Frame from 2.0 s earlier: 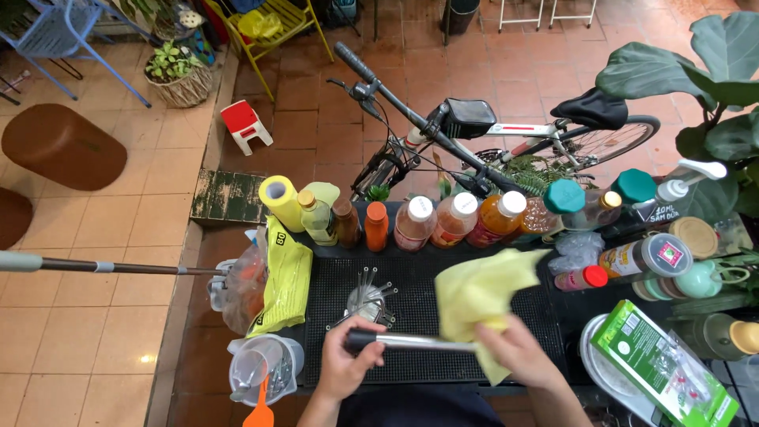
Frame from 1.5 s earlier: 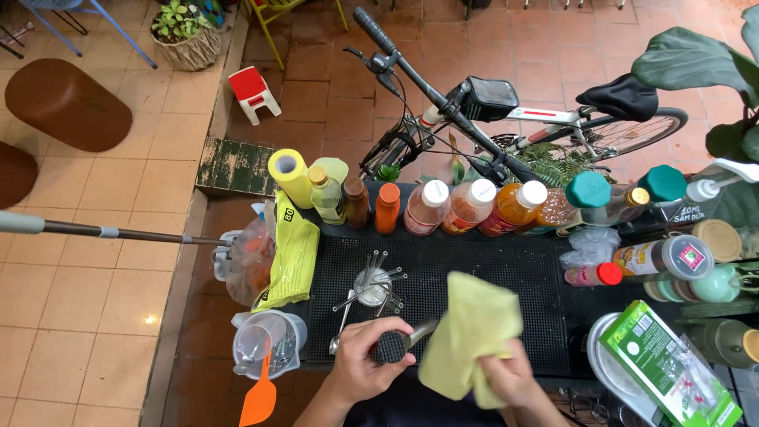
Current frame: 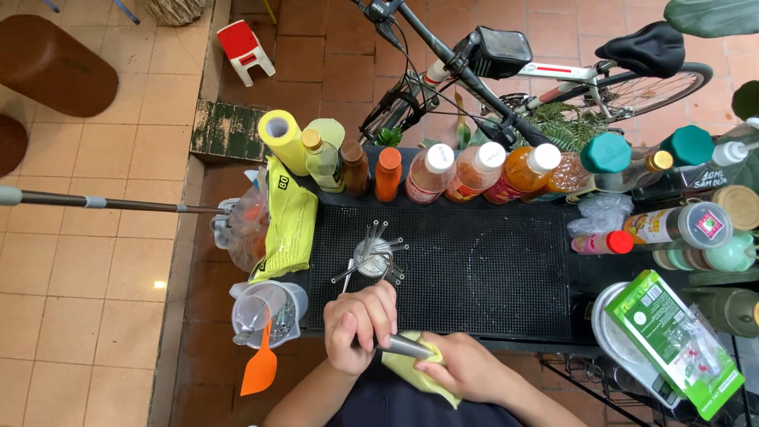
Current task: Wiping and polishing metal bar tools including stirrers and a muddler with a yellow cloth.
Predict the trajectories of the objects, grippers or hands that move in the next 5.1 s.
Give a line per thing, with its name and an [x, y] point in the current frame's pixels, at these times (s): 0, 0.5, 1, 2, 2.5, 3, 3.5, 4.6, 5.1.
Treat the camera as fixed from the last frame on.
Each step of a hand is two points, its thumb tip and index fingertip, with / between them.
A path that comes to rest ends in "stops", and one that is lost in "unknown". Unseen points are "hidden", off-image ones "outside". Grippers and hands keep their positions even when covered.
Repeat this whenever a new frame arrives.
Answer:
yellow cloth: [417, 368] [459, 291] [422, 371] [415, 332] [430, 371] [421, 382] [422, 346] [486, 289] [529, 311]
steel muddler with black head: [401, 344] [439, 326] [393, 336] [390, 328] [368, 334] [372, 338] [401, 320] [478, 285] [516, 314]
left hand: [352, 314]/[363, 344] [442, 330]/[421, 319] [359, 318]/[352, 319] [372, 310]/[362, 319] [282, 314]/[289, 327] [306, 317]/[318, 332] [396, 301]/[386, 313] [435, 311]/[428, 286] [451, 343]/[447, 338]
right hand: [416, 367]/[420, 355] [422, 334]/[429, 316] [417, 365]/[412, 369] [393, 351]/[390, 340] [441, 354]/[414, 369] [420, 366]/[401, 374] [404, 342]/[395, 326] [522, 276]/[500, 260] [554, 279]/[526, 256]

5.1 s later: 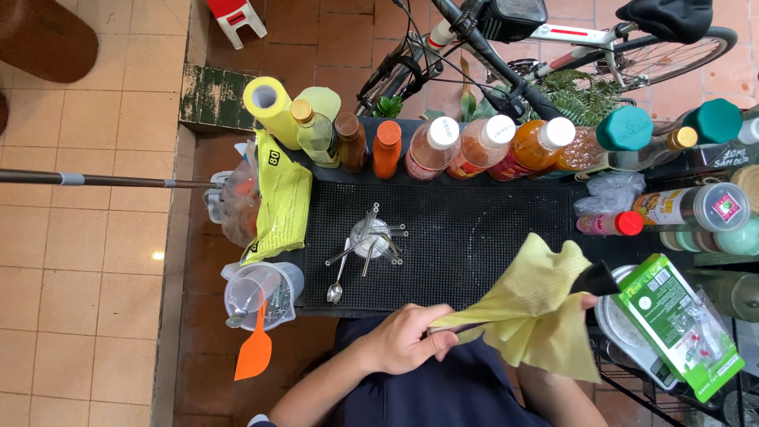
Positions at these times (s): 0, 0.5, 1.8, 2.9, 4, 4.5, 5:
yellow cloth: [536, 306] [527, 307] [568, 258] [441, 268] [472, 260] [442, 333] [433, 311]
steel muddler with black head: [522, 308] [517, 306] [517, 312] [494, 258] [520, 263] [443, 301] [462, 272]
left hand: [454, 337]/[449, 331] [458, 325]/[443, 303] [467, 365]/[430, 353] [438, 315]/[448, 296] [447, 325]/[425, 310] [428, 337]/[445, 312] [420, 344]/[410, 335]
right hand: [565, 274]/[535, 248] [565, 295]/[538, 270] [649, 283]/[603, 232] [457, 295]/[443, 281] [482, 313]/[463, 263] [467, 337]/[428, 316] [476, 317]/[446, 279]

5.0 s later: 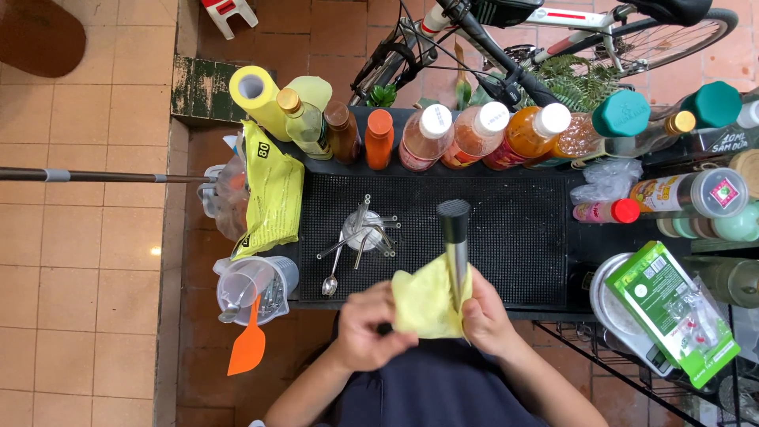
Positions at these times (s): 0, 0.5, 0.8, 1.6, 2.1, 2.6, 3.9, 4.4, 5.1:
yellow cloth: [427, 301] [403, 306] [361, 322] [285, 335] [314, 338] [365, 309] [438, 350] [399, 321] [343, 260]
steel muddler with black head: [457, 261] [385, 270] [346, 294] [338, 315] [336, 314] [330, 284] [468, 294] [464, 219] [360, 226]
left hand: [412, 334]/[403, 325] [411, 289]/[410, 262] [329, 281]/[344, 285] [214, 341]/[224, 302] [264, 317]/[286, 309] [342, 293]/[342, 280] [454, 339]/[456, 338] [403, 305]/[403, 300] [351, 260]/[335, 249]
right hand: [470, 306]/[441, 269] [410, 321]/[431, 268] [419, 318]/[396, 325] [391, 333]/[399, 309] [398, 340]/[396, 344] [404, 314]/[405, 289] [489, 287]/[471, 248] [499, 221]/[500, 177] [347, 244]/[335, 216]

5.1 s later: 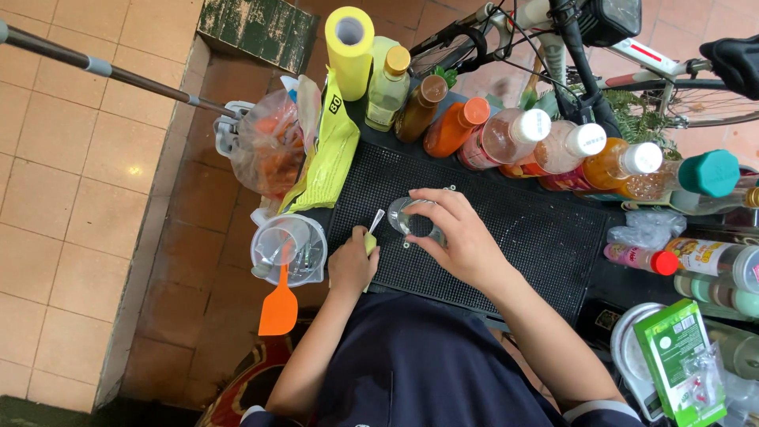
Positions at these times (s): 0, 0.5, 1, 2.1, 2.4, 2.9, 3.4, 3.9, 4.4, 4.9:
yellow cloth: [370, 246] [369, 242] [380, 314] [407, 323] [399, 321] [437, 323] [430, 291] [456, 306] [415, 302] [423, 312]
long metal spoon: [372, 228] [372, 228] hidden [545, 370] [420, 410] [425, 329] [454, 291] [439, 320] [422, 316] [431, 313]
left hand: [378, 248]/[363, 233] [373, 247]/[360, 240] [395, 286]/[389, 279] [353, 280]/[387, 271] [348, 269]/[381, 251] [414, 331]/[434, 251] [418, 310]/[401, 275] [420, 313]/[409, 300] [389, 297]/[383, 297] [400, 313]/[414, 296]
right hand: [411, 240]/[412, 209] [432, 236]/[420, 195] [470, 298]/[470, 279] [585, 368]/[551, 366] outside [443, 345]/[434, 338] [463, 313]/[446, 314] [437, 331]/[428, 319] [440, 329]/[429, 318] [455, 329]/[445, 313]

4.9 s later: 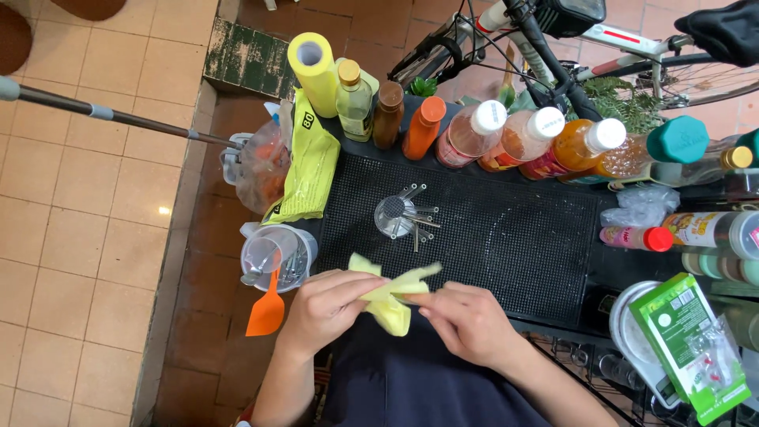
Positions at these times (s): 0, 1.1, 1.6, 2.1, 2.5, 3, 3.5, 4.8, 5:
yellow cloth: [389, 294] [395, 298] [389, 297] [399, 270] [401, 277] [420, 280] [441, 292] [385, 295] [386, 313]
long metal spoon: [409, 301] [420, 300] [412, 300] [416, 284] [412, 292] [418, 286] [423, 281] [375, 283] [369, 294]
left hand: [369, 298]/[378, 279] [360, 293]/[385, 274] [378, 285]/[373, 273] [367, 278]/[384, 252] [370, 281]/[390, 270] [401, 275]/[409, 273] [418, 281]/[427, 287] [376, 287]/[370, 271] [372, 295]/[373, 280]
right hand: [423, 310]/[412, 295] [445, 301]/[437, 302] [434, 304]/[428, 307] [446, 295]/[437, 297] [428, 315]/[416, 304] [429, 329]/[421, 341] [432, 325]/[428, 294] [430, 310]/[419, 304] [437, 313]/[410, 320]

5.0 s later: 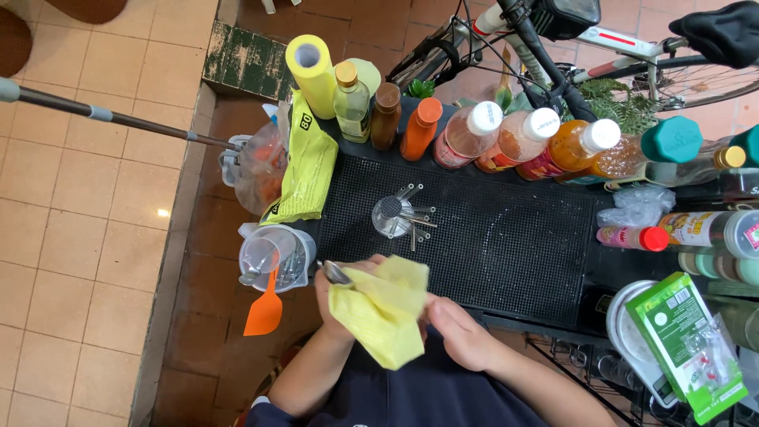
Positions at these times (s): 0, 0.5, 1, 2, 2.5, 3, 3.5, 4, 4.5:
yellow cloth: [382, 306] [384, 281] [381, 284] [375, 273] [409, 297] [385, 296] [404, 312] [419, 296] [379, 278]
long metal spoon: [365, 288] [384, 282] [407, 298] [402, 291] [399, 279] [370, 269] [456, 268] [422, 274] [344, 251]
left hand: [368, 288]/[369, 274] [379, 277]/[379, 258] [385, 280]/[367, 255] [378, 259]/[372, 246] [423, 302]/[414, 277] [371, 275]/[382, 272] [397, 296]/[394, 283] [412, 292]/[411, 284] [348, 258]/[357, 253]
right hand: [433, 307]/[406, 314] [418, 306]/[430, 307] [422, 308]/[434, 310] [414, 303]/[425, 303] [420, 302]/[410, 288] [433, 287]/[424, 253] [486, 253]/[485, 237] [439, 260]/[430, 243] [442, 274]/[438, 266]

